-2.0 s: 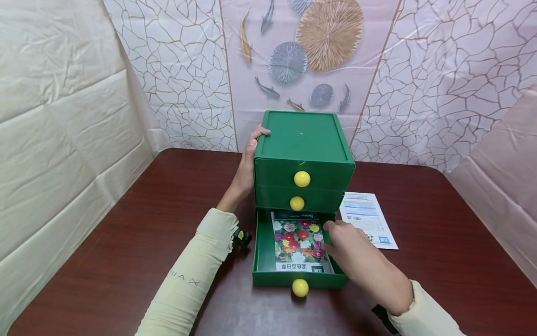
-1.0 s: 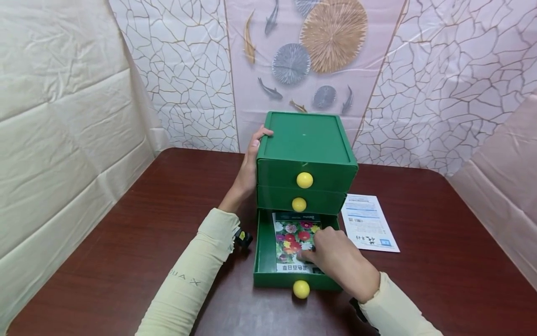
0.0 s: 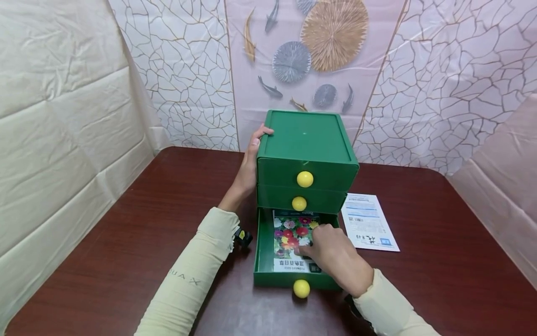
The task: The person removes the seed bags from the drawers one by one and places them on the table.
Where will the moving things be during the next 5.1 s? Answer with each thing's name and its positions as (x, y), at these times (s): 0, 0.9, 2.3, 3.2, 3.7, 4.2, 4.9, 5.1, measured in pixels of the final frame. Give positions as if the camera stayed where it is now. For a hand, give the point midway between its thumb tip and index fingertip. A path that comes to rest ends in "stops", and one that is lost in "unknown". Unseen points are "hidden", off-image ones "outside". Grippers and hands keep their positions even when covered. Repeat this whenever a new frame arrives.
seed packet with colorful flowers: (297, 241) (294, 239) (299, 239) (305, 244) (313, 251) (323, 256) (342, 259) (348, 259)
right hand: (311, 254) (314, 241) (321, 225) (328, 231) (335, 239) (346, 246) (367, 248) (372, 250)

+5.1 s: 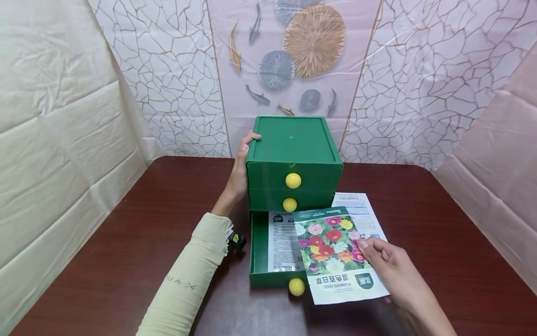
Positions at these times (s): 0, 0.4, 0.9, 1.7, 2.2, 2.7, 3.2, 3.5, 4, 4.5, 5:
seed packet with colorful flowers: (336, 255) (345, 254) (364, 245) (382, 235) (383, 227) (371, 214) (369, 215) (372, 219) (370, 223) (362, 219) (361, 222)
right hand: (359, 245) (372, 246) (388, 244) (400, 234) (403, 227) (391, 211) (388, 213) (393, 217) (391, 223) (391, 226) (390, 227)

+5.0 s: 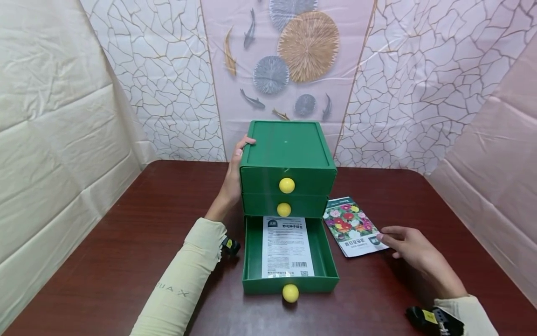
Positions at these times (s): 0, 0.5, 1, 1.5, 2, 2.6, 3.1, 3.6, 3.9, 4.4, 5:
right hand: (385, 231) (386, 229) (387, 224) (375, 219) (336, 231) (307, 254) (304, 258) (299, 258) (300, 256) (300, 257) (299, 245)

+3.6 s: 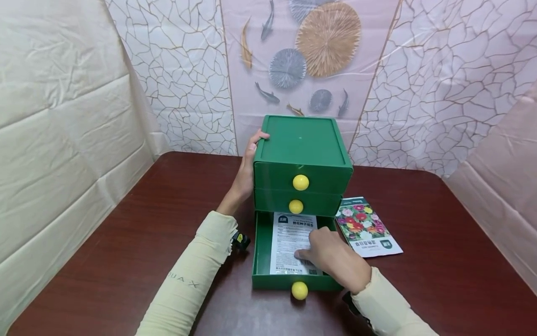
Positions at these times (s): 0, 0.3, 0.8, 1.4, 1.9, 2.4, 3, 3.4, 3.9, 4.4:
white seed packet with green logo: (294, 244) (295, 244) (291, 244) (292, 244) (293, 243) (298, 242) (303, 240) (310, 246) (313, 251) (318, 257)
right hand: (310, 257) (311, 255) (311, 256) (311, 244) (317, 237) (319, 233) (324, 229) (330, 234) (334, 238) (337, 243)

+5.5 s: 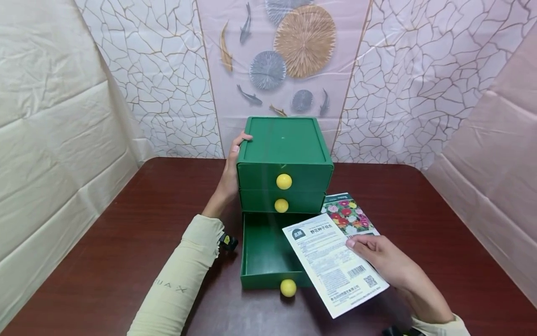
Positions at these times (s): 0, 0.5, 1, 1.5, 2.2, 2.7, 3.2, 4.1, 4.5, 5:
white seed packet with green logo: (333, 262) (353, 250) (361, 245) (370, 235) (368, 217) (355, 219) (353, 220) (348, 223) stops
right hand: (348, 246) (368, 237) (378, 235) (389, 224) (387, 209) (372, 211) unknown

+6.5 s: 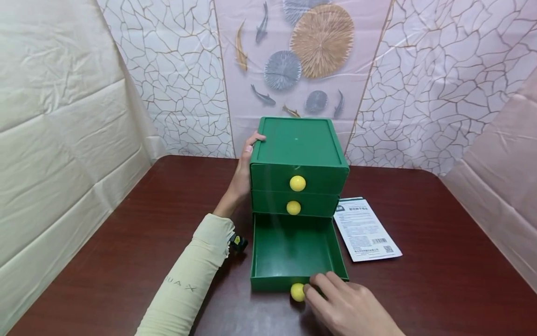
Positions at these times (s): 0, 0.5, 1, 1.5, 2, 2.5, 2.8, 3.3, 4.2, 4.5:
green drawer with yellow knob: (297, 259) (297, 259) (298, 259) (298, 259) (296, 256) (294, 247) (293, 242) (293, 236) (293, 227) (293, 224)
right hand: (315, 296) (295, 314) (291, 314) (292, 309) (297, 292) (297, 269) (297, 261) (295, 250) (299, 235) (297, 231)

